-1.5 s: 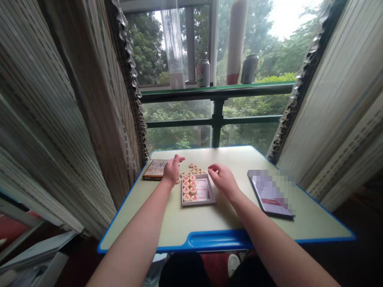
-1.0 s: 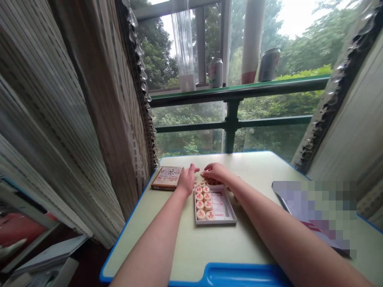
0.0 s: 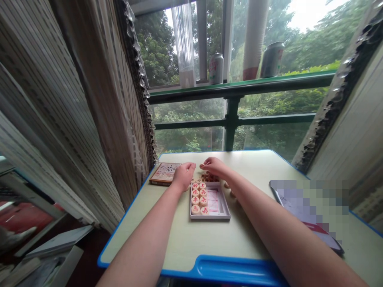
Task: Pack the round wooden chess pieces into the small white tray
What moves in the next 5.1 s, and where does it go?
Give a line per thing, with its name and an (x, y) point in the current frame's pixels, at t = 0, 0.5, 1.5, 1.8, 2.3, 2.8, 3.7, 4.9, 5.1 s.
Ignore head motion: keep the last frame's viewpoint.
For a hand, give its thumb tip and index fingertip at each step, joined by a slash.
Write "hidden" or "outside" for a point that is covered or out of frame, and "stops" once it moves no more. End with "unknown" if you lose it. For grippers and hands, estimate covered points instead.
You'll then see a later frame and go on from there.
round wooden chess piece with red character: (202, 167) (216, 170) (217, 186) (214, 202) (208, 211) stops
left hand: (195, 162)/(196, 167) (212, 174)/(213, 164) (215, 187)/(212, 183) (199, 185)/(205, 179) (194, 187)/(196, 184) (197, 188)/(195, 190) (193, 188)/(191, 190) (193, 189)/(195, 191) (194, 191)/(195, 194)
right hand: (200, 167)/(204, 166) (215, 168)/(220, 160) (215, 186)/(212, 181) (212, 203)/(210, 198) (209, 213)/(208, 210) stops

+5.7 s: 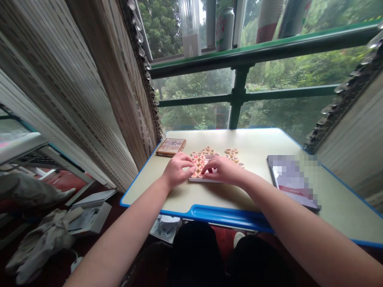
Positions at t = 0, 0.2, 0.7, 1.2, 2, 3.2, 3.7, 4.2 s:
small white tray: (204, 169) (204, 169) (204, 169) (209, 172) (215, 176) (211, 180) stops
round wooden chess piece with red character: (202, 174) (201, 174) (203, 177) (203, 177) (203, 177) (210, 187) stops
left hand: (196, 167)/(196, 170) (196, 166)/(197, 169) (189, 157)/(191, 159) (194, 160)/(197, 160) (198, 164)/(200, 163) (200, 165)/(201, 164) (200, 166)/(201, 164) (203, 176)/(206, 178)
right hand: (203, 175)/(202, 176) (203, 175)/(202, 175) (216, 155)/(213, 153) (221, 165)/(214, 159) (229, 160)/(220, 149) (219, 187)/(217, 186) (213, 185)/(213, 184) (215, 172)/(213, 171)

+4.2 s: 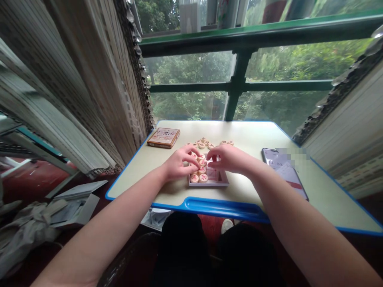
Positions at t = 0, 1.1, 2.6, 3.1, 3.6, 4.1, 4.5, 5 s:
left hand: (198, 167)/(201, 170) (200, 169)/(202, 171) (187, 172)/(192, 176) (188, 173)/(192, 178) (184, 172)/(192, 177) (186, 171)/(192, 178) (179, 157)/(188, 159) (180, 155)/(184, 160)
right hand: (210, 164)/(208, 162) (207, 168)/(208, 169) (205, 176)/(200, 177) (204, 177)/(196, 181) (203, 176)/(196, 179) (204, 176)/(196, 181) (214, 149)/(211, 150) (207, 180)/(201, 177)

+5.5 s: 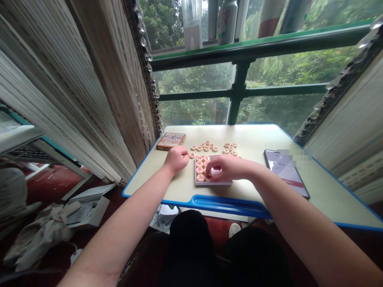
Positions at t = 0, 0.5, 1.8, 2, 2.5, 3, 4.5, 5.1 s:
left hand: (185, 155)/(187, 159) (185, 153)/(186, 158) (198, 120)/(222, 131) (196, 127)/(212, 141) (201, 128)/(215, 143) (195, 126)/(211, 139) (214, 145)/(212, 149) (210, 146)/(213, 145)
right hand: (214, 179)/(208, 178) (212, 180)/(209, 177) (242, 148)/(235, 144) (240, 150)/(233, 146) (235, 151)/(229, 148) (223, 151)/(216, 151) (229, 147)/(227, 145) (224, 156)/(223, 155)

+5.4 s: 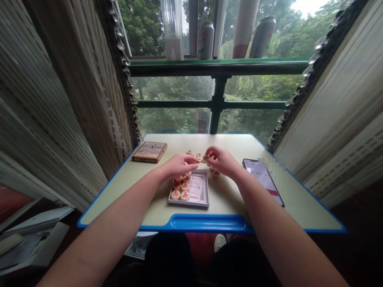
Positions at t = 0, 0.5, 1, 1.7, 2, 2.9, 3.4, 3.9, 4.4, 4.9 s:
small white tray: (189, 188) (189, 188) (187, 195) (185, 197) (185, 198) (186, 199) (191, 194) (190, 190) (192, 189) (191, 186)
round wooden chess piece with black character: (205, 158) (201, 165) (200, 176) (199, 179) (198, 181) (197, 183) (197, 176) (199, 174) (200, 173) (201, 169)
left hand: (199, 166)/(201, 163) (198, 167)/(196, 170) (195, 169)/(195, 172) (194, 174)/(198, 176) (194, 173)/(197, 175) (193, 177)/(198, 178) (193, 170)/(198, 172) (198, 170)/(200, 172) (199, 169)/(200, 170) (199, 168)/(202, 167)
right hand: (206, 159)/(203, 155) (202, 172)/(199, 170) (201, 182)/(199, 175) (199, 185)/(199, 180) (198, 186)/(200, 181) (199, 185)/(199, 185) (199, 179)/(199, 177) (202, 177)/(197, 174) (202, 174)/(198, 172) (211, 160)/(208, 161)

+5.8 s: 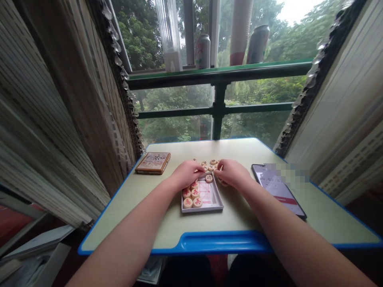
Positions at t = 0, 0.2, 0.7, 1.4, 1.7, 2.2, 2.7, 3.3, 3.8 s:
round wooden chess piece with black character: (209, 178) (209, 178) (209, 178) (210, 179) (208, 180) (208, 187) stops
left hand: (203, 172)/(206, 173) (204, 171)/(207, 172) (196, 164)/(198, 166) (185, 165)/(190, 165) (180, 169)/(189, 168) (187, 165)/(193, 166) (195, 166)/(201, 168) (184, 171)/(189, 170) (188, 169)/(188, 169)
right hand: (217, 171)/(219, 171) (219, 168)/(219, 169) (220, 163)/(217, 162) (209, 184)/(207, 184) (208, 179)/(205, 179) (210, 188)/(207, 190) (227, 163)/(218, 155) (215, 164)/(211, 163) (217, 161)/(213, 158)

